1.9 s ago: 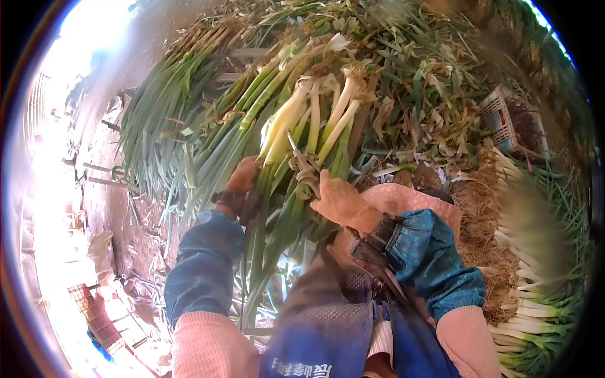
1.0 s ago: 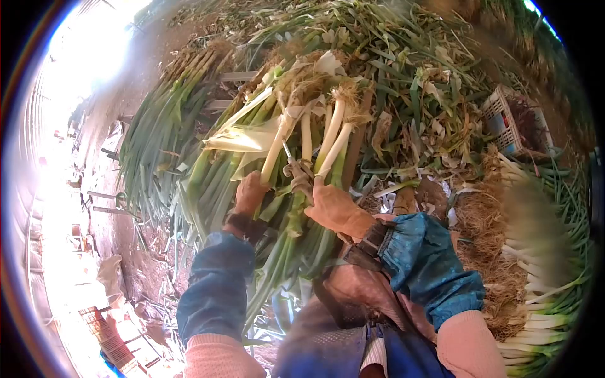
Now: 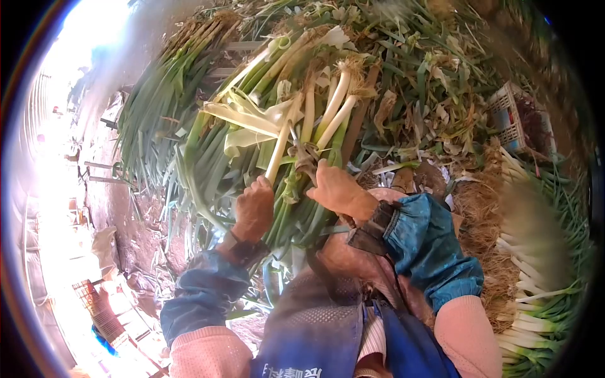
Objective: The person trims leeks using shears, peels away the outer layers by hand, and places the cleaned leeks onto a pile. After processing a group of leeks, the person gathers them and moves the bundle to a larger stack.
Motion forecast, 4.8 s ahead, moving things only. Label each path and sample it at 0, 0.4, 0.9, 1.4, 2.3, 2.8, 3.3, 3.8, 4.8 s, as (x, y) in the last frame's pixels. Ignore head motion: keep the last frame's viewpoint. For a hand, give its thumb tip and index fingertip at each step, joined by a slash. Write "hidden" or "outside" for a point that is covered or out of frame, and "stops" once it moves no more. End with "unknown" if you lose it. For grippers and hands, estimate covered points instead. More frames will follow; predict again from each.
metal shears with a narrow tip: (302, 156) (304, 168) (303, 163) (304, 135) (294, 133) (315, 129) (307, 144) (322, 116) (308, 128)
leek with loose pale sheath: (271, 175) (265, 185) (227, 159) (299, 4) (386, 41) stops
leek with green leaves: hidden hidden hidden hidden (278, 82) (294, 120) (291, 126) (288, 131) (278, 146)
left hand: (263, 188)/(262, 188) (268, 198)/(264, 193) (226, 178)/(228, 170) outside (269, 88)/(272, 83) (275, 119)/(280, 121) (277, 124)/(282, 124) (255, 45)/(252, 48) (280, 173)/(270, 164)
right hand: (311, 186)/(326, 172) (311, 201)/(326, 184) (310, 200)/(325, 179) (310, 175)/(326, 157) (304, 161)/(315, 143) (323, 163)/(337, 140) (316, 176)/(329, 157) (325, 153)/(339, 133) (315, 156)/(328, 137)

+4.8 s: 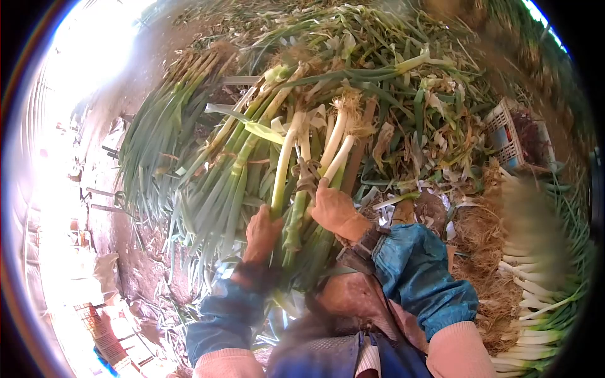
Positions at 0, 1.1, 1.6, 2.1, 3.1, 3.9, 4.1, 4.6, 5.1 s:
metal shears with a narrow tip: (306, 177) (288, 196) (299, 193) (292, 212) (310, 172) (327, 160) (324, 164) (328, 167) (320, 161)
leek with green leaves: (277, 203) (308, 185) (308, 185) (308, 185) hidden hidden hidden hidden hidden
thick leek with green leaves: (240, 163) (254, 163) (274, 161) (269, 173) (277, 194) (295, 215) (295, 222) (298, 205) (256, 226)
left hand: (280, 221)/(270, 211) (258, 169)/(245, 165) (282, 173)/(265, 172) (274, 194)/(263, 189) (271, 211)/(267, 208) (288, 235)/(281, 228) (290, 241)/(281, 230) (298, 224)/(287, 212) (245, 193)/(242, 187)
right hand: (314, 205)/(326, 185) (300, 234)/(313, 207) (308, 227)/(323, 203) (306, 249)/(319, 222) (312, 203)/(331, 183) (323, 188)/(341, 172) (320, 198)/(339, 181) (325, 201)/(344, 185) (319, 190)/(338, 174)

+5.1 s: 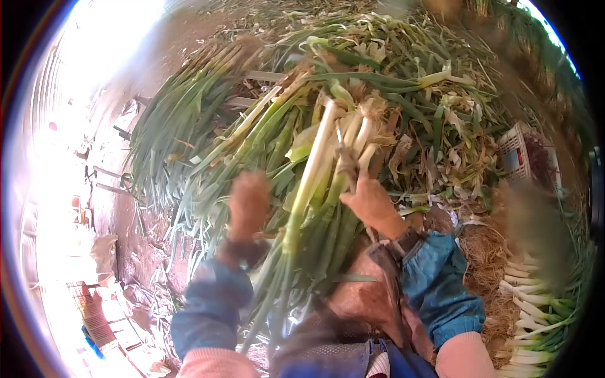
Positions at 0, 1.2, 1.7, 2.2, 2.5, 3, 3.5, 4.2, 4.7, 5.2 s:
metal shears with a narrow tip: (347, 164) (314, 204) (316, 232) (311, 174) (318, 174) (293, 172) (309, 148) (302, 179) (315, 172) (307, 212)
slender leek with green leaves: hidden (294, 204) (289, 218) (295, 243) (305, 233) (329, 183) (296, 212) (296, 212) (296, 212) hidden
leek with green leaves: hidden hidden hidden hidden hidden hidden hidden (281, 141) (264, 169) (287, 177)
left hand: (265, 189)/(262, 182) (298, 231)/(288, 221) (299, 251)/(288, 235) (299, 282)/(292, 263) (310, 270)/(302, 249) (334, 225)/(328, 210) (280, 141)/(281, 139) (281, 156)/(283, 154) (257, 185)/(248, 178) (284, 193)/(279, 191)
right hand: (343, 193)/(362, 180) (321, 241)/(338, 218) (330, 272)/(343, 243) (314, 204)/(328, 186) (321, 211)/(338, 190) (299, 203)/(313, 184) (309, 180)/(327, 167) (309, 213)/(325, 195) (319, 209)/(333, 190) (320, 244)/(333, 219)

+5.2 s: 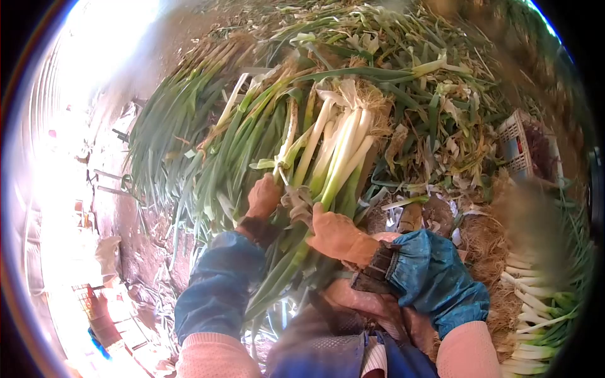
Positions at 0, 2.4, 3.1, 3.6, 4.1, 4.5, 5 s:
metal shears with a narrow tip: (297, 204) (400, 145) hidden hidden hidden hidden hidden
leek with green leaves: (279, 170) (204, 171) (290, 162) (302, 167) (308, 169) hidden hidden
short pale leek piece: hidden hidden (321, 175) (327, 136) (480, 73) hidden hidden
left hand: (277, 186)/(272, 185) (194, 193)/(197, 195) (289, 174)/(284, 171) (300, 182)/(304, 176) (310, 186)/(303, 180) (321, 190)/(324, 178) (317, 174)/(322, 175)
right hand: (310, 236)/(323, 211) (385, 169)/(398, 174) (361, 165)/(369, 164) (323, 143)/(324, 148) (400, 98)/(428, 85) (350, 155)/(348, 163) (346, 161)/(339, 163)

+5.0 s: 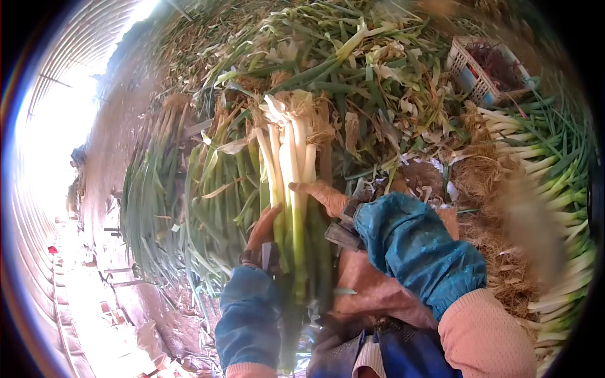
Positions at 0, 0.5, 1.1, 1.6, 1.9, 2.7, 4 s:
bunch of peeled leeks: (294, 208) (280, 214) (287, 202) (318, 226) (383, 244) (391, 249) (424, 237)
left hand: (278, 205)/(285, 202) (270, 206)/(278, 204) (272, 200)/(280, 200) (298, 267)/(300, 258) (392, 266)/(376, 247) (389, 262)/(366, 235) (401, 282)/(379, 238)
right hand: (292, 186)/(292, 187) (276, 189)/(295, 182) (279, 185)/(278, 176) (341, 248)/(301, 246) (446, 242)/(431, 223) (436, 60)/(437, 55) (415, 119)/(406, 103)

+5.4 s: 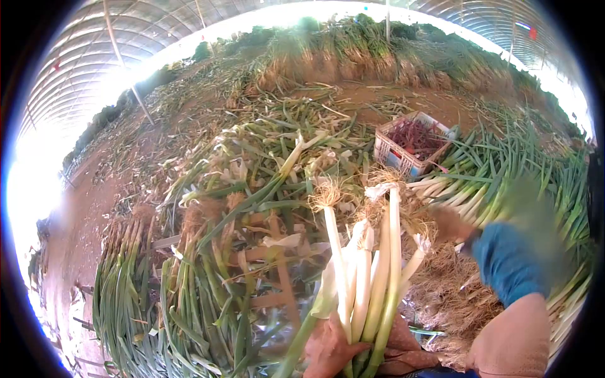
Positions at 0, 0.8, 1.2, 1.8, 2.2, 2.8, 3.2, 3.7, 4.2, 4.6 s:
bunch of peeled leeks: (364, 326) (365, 312) (368, 316) (372, 319) hidden hidden hidden hidden hidden hidden
left hand: (371, 344)/(339, 314) (375, 332)/(348, 298) (373, 337)/(351, 302) (366, 342)/(343, 309) unknown
right hand: (437, 232)/(427, 205) (387, 168)/(391, 167) (387, 184)/(393, 182) (393, 136)/(398, 135) (403, 185)/(411, 181) (398, 239)/(402, 225) (387, 211)/(387, 209) (382, 174)/(386, 176) (366, 292)/(355, 268) (338, 254)/(348, 249)

